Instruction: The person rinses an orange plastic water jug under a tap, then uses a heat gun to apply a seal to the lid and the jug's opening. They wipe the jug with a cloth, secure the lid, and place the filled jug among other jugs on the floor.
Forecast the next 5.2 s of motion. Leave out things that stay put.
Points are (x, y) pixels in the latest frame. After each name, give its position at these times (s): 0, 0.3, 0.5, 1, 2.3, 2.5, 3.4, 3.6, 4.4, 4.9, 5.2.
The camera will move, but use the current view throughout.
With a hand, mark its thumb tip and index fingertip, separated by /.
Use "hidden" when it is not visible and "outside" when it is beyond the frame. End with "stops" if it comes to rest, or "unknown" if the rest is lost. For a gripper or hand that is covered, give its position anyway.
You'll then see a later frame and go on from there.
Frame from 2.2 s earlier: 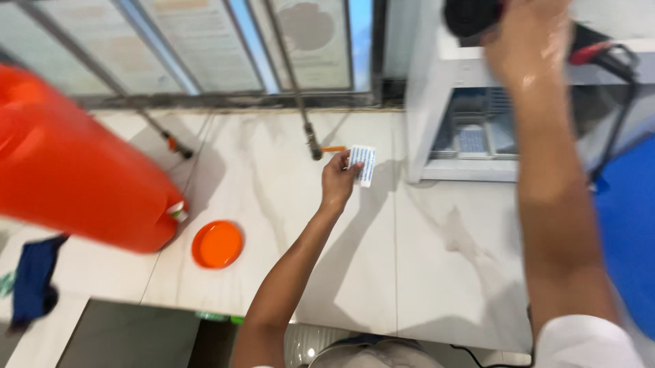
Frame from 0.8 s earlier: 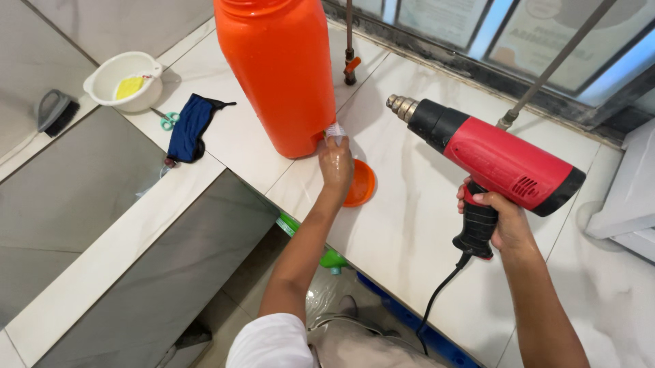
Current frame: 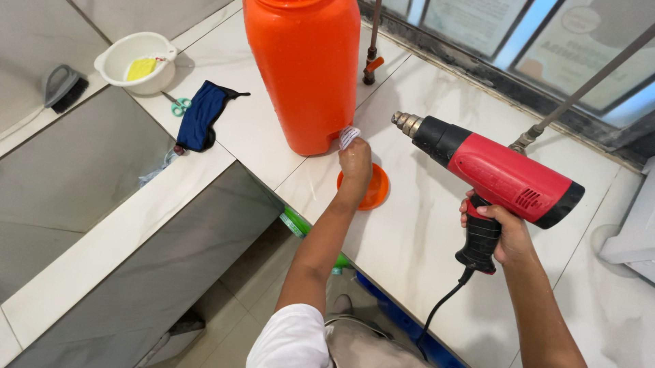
red and black heat gun: (493, 172) (494, 170) (490, 166) (457, 167) (405, 177) (395, 180) (404, 174) (467, 185) outside hidden hidden
small printed plastic seal: (349, 136) (350, 133) (350, 134) (349, 139) (343, 139) (343, 139) (344, 137) (341, 136) (335, 132) stops
round orange lid: (368, 187) (368, 187) (368, 187) (368, 187) (368, 187) (368, 187) (368, 187) (368, 187) (567, 237) (625, 259) (619, 257)
left hand: (357, 142)/(358, 143) (360, 140)/(361, 141) (359, 140)/(358, 140) (344, 144)/(345, 133) (338, 144)/(343, 134) (337, 140)/(342, 135) (337, 144)/(338, 132) (337, 146)/(334, 126) (543, 222)/(535, 227) (574, 232)/(577, 241) (572, 231)/(575, 239)
right hand: (481, 211)/(471, 195) (482, 208)/(472, 193) (479, 204)/(466, 191) (447, 197)/(441, 192) (401, 206)/(399, 205) (393, 208)/(393, 206) (407, 201)/(406, 197) (460, 217)/(459, 210) unknown

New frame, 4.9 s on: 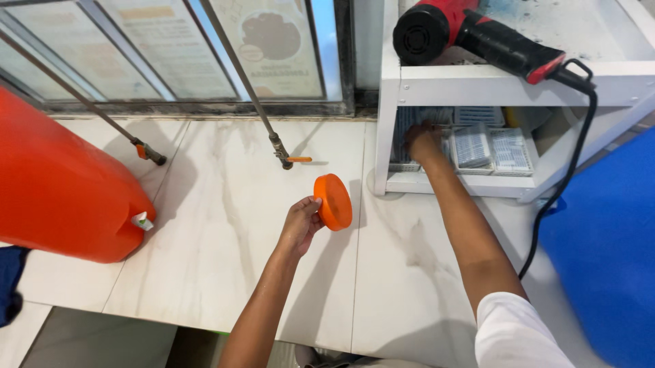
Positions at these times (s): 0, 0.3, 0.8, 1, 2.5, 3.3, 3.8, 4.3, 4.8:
red and black heat gun: (445, 22) (445, 22) (445, 22) (445, 22) (445, 22) (445, 22) (447, 31) (497, 16) (410, 197)
round orange lid: (333, 201) (330, 203) (344, 214) (344, 220) (317, 210) (322, 209) (308, 187) (306, 176) (258, 158)
large printed plastic seal band: hidden hidden (403, 200) (370, 204) (303, 208) (314, 204) (309, 186) (309, 174) (258, 156)
left hand: (318, 198)/(326, 202) (316, 197)/(324, 201) (328, 197)/(345, 204) (327, 201)/(345, 208) (285, 215)/(299, 219) (298, 211)/(312, 205) (298, 176)/(305, 180) (301, 165)/(310, 164) (244, 148)/(253, 147)
right hand: (403, 140)/(407, 137) (423, 101)/(423, 101) (419, 188)/(415, 180) (381, 202)/(377, 186) (336, 211)/(328, 179) (337, 205)/(332, 185) (466, 50)/(475, 28) (472, 25)/(492, 9) (380, 244)/(378, 232)

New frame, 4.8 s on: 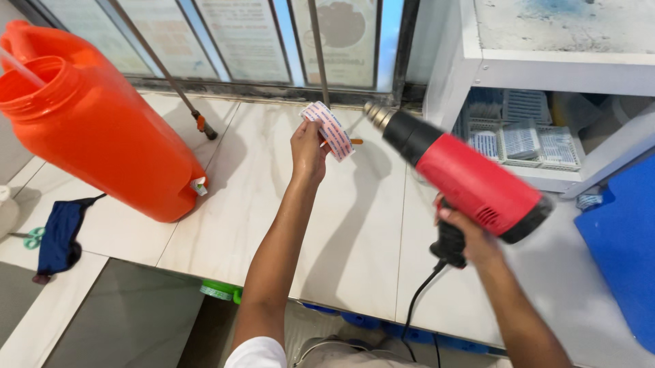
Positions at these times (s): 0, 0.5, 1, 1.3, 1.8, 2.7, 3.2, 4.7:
red and black heat gun: (466, 179) (405, 205) (415, 208) (430, 201) (429, 180) (398, 188) (383, 202) (337, 154)
round orange lid: (326, 132) (305, 129) (305, 129) (307, 131) (312, 146) (288, 142) (282, 134) (279, 148)
large printed plastic seal band: (329, 130) (307, 126) (307, 127) (300, 148) (288, 147) (288, 131) (282, 123) (267, 147)
left hand: (318, 121)/(326, 121) (295, 122)/(302, 121) (284, 119)/(291, 118) (276, 125)/(283, 124) (283, 142)/(287, 141) (265, 135)/(282, 129) (254, 133)/(270, 121) (263, 170)/(264, 157)
right hand: (443, 213)/(439, 204) (396, 235)/(395, 225) (407, 239)/(404, 231) (424, 234)/(415, 229) (428, 211)/(415, 208) (401, 225)/(396, 214) (388, 231)/(390, 220) (386, 186)/(374, 175)

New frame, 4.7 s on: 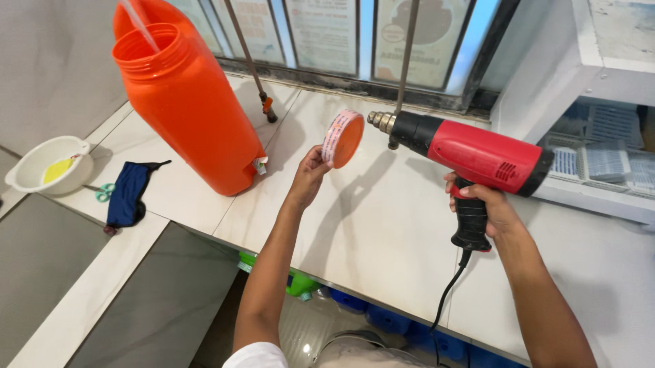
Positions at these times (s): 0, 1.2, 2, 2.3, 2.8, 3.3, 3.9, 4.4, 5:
red and black heat gun: (471, 150) outside outside (586, 157) (356, 89) outside outside outside outside
round orange lid: (346, 139) (294, 172) stops
large printed plastic seal band: (334, 137) (302, 189) stops
small printed plastic seal: hidden hidden (581, 164) (447, 143) (155, 125) (106, 44) outside outside outside
left hand: (334, 159)/(336, 146) (632, 177)/(633, 169) (571, 158)/(578, 156) (439, 137)/(438, 138) (149, 125)/(149, 118) (105, 45)/(106, 49) outside outside outside
right hand: (465, 191)/(450, 178) outside outside (561, 200)/(540, 170) (348, 134)/(338, 116) (305, 44)/(296, 35) outside outside outside/(240, 1)

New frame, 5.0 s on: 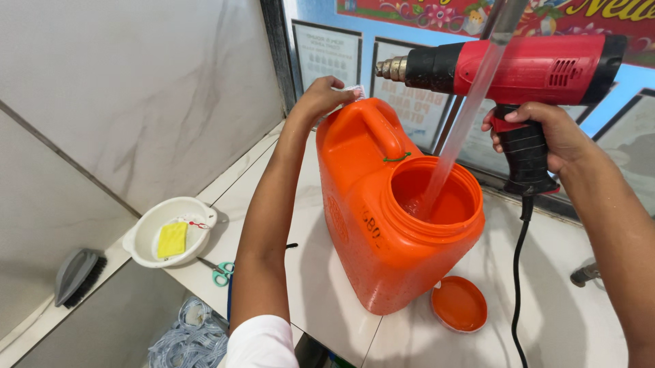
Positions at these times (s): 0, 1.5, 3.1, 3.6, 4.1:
red and black heat gun: (512, 68) (477, 64) hidden hidden hidden
dark blue cloth: (229, 296) (229, 296) (229, 296) (261, 274) (275, 252)
left hand: (368, 88)/(349, 83) (305, 72)/(306, 71) outside (320, 311)/(305, 305) (240, 251)/(244, 242)
right hand: (514, 116)/(492, 119) (491, 113)/(479, 115) outside (361, 334)/(348, 324) (282, 250)/(273, 246)

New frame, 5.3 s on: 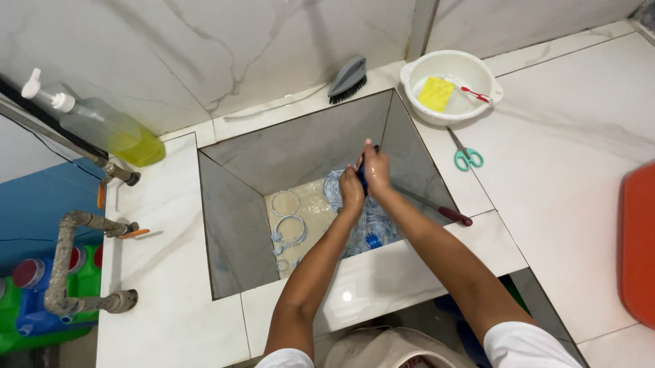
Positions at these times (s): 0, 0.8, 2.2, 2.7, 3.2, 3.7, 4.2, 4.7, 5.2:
dark blue cloth: (363, 174) (454, 177) outside outside outside outside outside outside (564, 282)
left hand: (350, 154)/(360, 161) (452, 160)/(442, 150) outside (639, 315)/outside outside outside outside outside outside
right hand: (366, 127)/(358, 150) (525, 182)/(518, 187) outside outside outside outside outside outside (609, 306)/(647, 309)

